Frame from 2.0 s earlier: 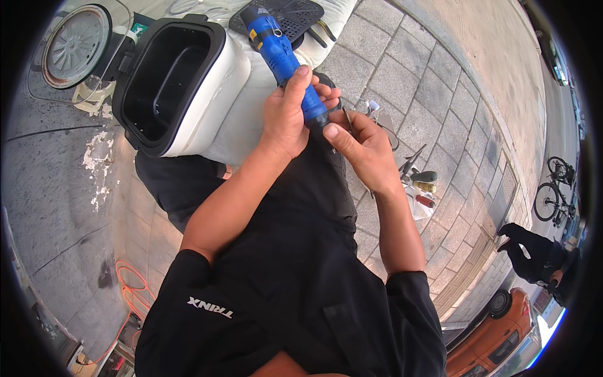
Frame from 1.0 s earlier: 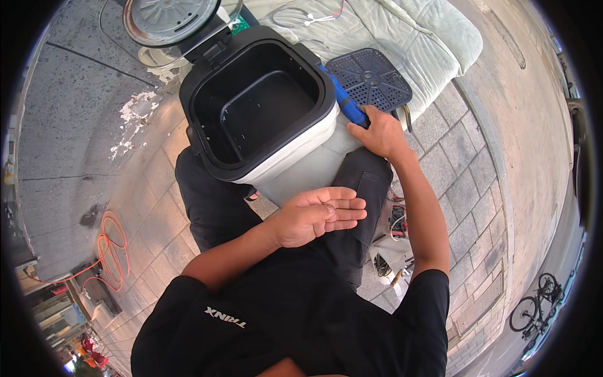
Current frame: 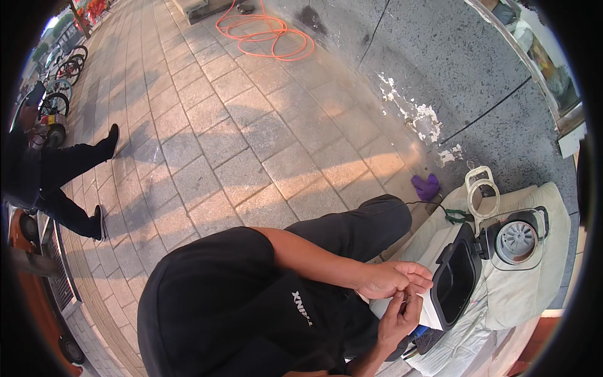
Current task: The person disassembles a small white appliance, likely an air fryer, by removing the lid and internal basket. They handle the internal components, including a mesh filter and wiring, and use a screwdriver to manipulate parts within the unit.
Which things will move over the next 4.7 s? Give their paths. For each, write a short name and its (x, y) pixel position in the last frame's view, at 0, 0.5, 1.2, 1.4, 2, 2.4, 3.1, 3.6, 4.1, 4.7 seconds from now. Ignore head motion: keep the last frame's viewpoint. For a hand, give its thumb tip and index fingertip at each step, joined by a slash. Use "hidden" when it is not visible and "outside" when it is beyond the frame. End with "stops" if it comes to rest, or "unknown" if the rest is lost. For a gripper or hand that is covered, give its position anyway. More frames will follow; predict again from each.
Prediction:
long thin metal screwdriver bit: hidden hidden hidden hidden (408, 310) (435, 295) (454, 303) (464, 294) (484, 284) (490, 276)
left hand: (407, 290)/(430, 276) (402, 262)/(423, 251) (407, 268)/(403, 276) (402, 277)/(398, 283) (397, 283)/(394, 287) (452, 257)/(453, 267) (470, 274)/(474, 282) (480, 270)/(485, 278) (500, 255)/(505, 264) (505, 250)/(512, 261)
right hand: (404, 296)/(411, 290) (392, 267)/(394, 265) (406, 275)/(407, 269) (403, 281)/(404, 275) (418, 310)/(422, 303) (409, 329)/(418, 324) (430, 327)/(436, 326) (441, 318)/(442, 314) (455, 312)/(463, 310) (462, 302)/(468, 299)

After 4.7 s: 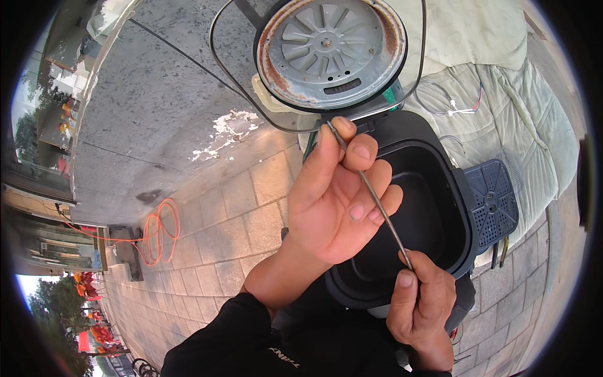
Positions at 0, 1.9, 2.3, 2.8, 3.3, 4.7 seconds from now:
long thin metal screwdriver bit: (375, 198) (394, 183) (398, 183) (397, 182) (398, 186) (393, 190)
left hand: (316, 138)/(344, 128) (286, 179)/(303, 169) (252, 143)/(265, 131) (232, 129)/(242, 117) (239, 128)/(243, 116) (290, 63)/(241, 52)
right hand: (403, 270)/(407, 255) (405, 216)/(407, 212) (403, 208)/(404, 206) (400, 206)/(405, 205) (401, 205)/(412, 204) (397, 59)/(405, 52)

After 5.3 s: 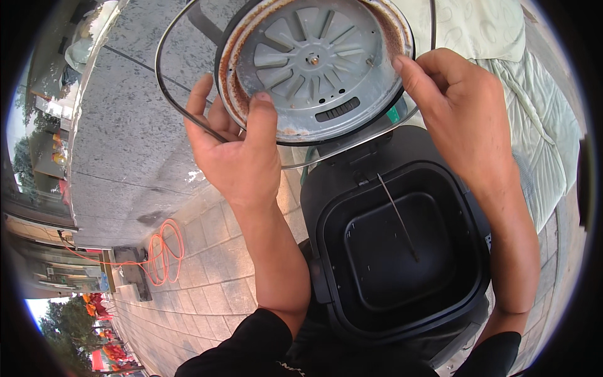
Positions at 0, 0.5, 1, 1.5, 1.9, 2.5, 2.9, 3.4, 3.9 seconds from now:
glass air fryer lid with round heater housing: (314, 64) (315, 61) (315, 63) (323, 70) (336, 84) (345, 98) (321, 87) (314, 74) (314, 69)
left hand: (266, 97)/(211, 82) (267, 102)/(211, 84) (224, 99)/(220, 88) (211, 119)/(230, 110) (225, 150)/(235, 144) (234, 184)/(239, 160) (199, 161)/(224, 155) (192, 141)/(221, 134) (203, 131)/(224, 130)
right hand: (407, 67)/(425, 79) (402, 62)/(421, 74) (400, 62)/(422, 74) (408, 76)/(428, 89) (420, 91)/(435, 101) (433, 96)/(452, 103) (413, 72)/(437, 81) (402, 60)/(428, 69) (398, 54)/(424, 64)

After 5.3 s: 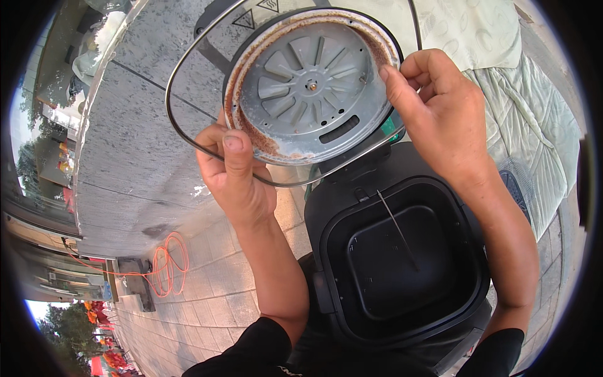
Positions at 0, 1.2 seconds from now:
left hand: (228, 139)/(229, 133) (212, 139)/(220, 125)
right hand: (390, 75)/(408, 79) (389, 66)/(410, 60)

